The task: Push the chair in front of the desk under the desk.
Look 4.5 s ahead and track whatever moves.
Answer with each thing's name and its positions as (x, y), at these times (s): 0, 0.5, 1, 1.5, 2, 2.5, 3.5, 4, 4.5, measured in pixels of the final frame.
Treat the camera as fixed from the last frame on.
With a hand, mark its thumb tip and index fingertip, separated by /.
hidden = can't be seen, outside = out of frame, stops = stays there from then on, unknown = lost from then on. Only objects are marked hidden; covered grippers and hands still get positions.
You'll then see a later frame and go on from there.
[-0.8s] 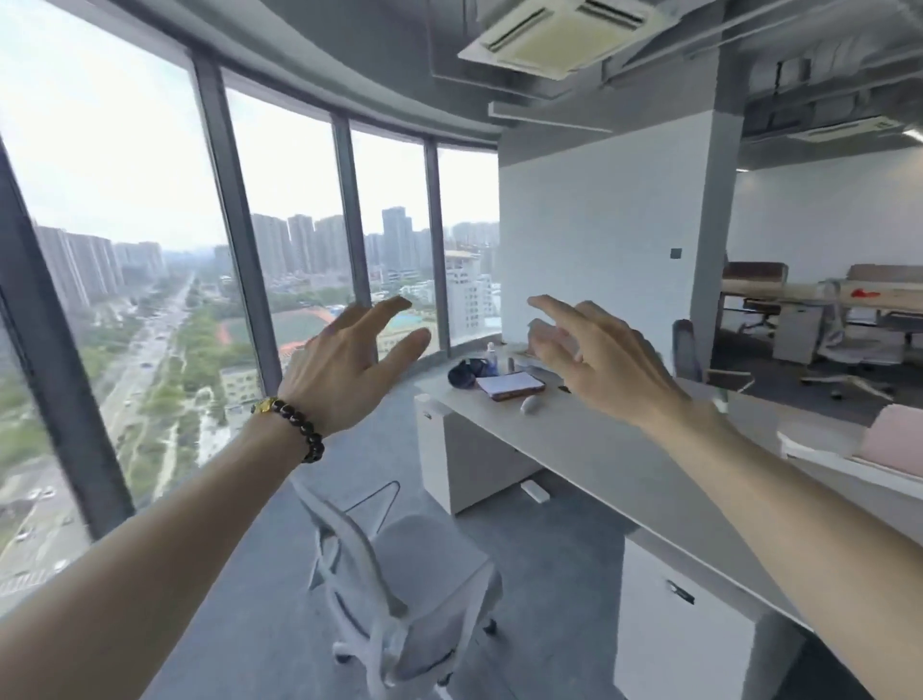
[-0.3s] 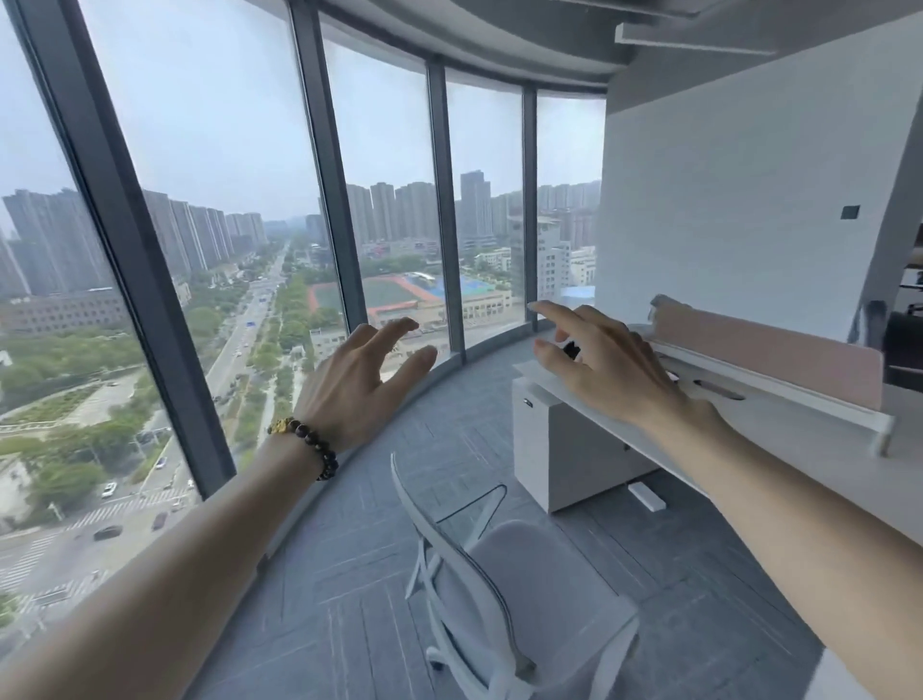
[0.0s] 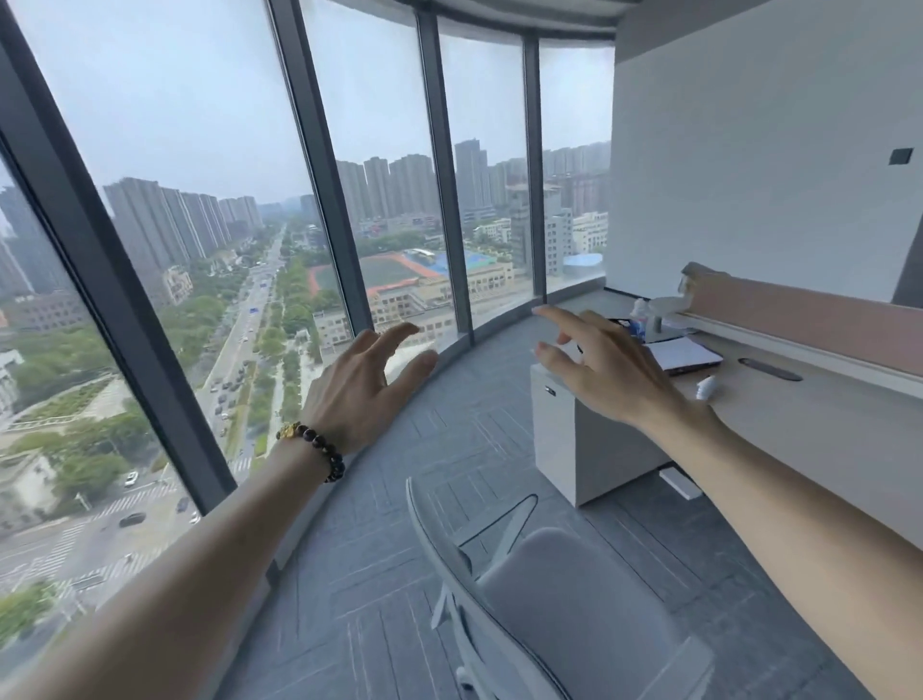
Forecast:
gray swivel office chair: (541, 618) (541, 618) (541, 618) (541, 650) (546, 647) (579, 619) (660, 557) (711, 535) (730, 524)
left hand: (427, 351)/(418, 323) (422, 333)/(432, 319) (430, 401)/(451, 391) (418, 500)/(433, 505) (419, 501)/(417, 505) (474, 468)/(466, 471) (592, 407)/(581, 414) (658, 387)/(641, 396) (681, 379)/(661, 387)
right hand: (538, 341)/(534, 305) (502, 340)/(513, 321) (485, 433)/(505, 418) (462, 561)/(486, 569) (459, 564)/(484, 607) (507, 519)/(534, 556) (629, 443)/(657, 469) (705, 418)/(731, 444) (730, 407)/(758, 434)

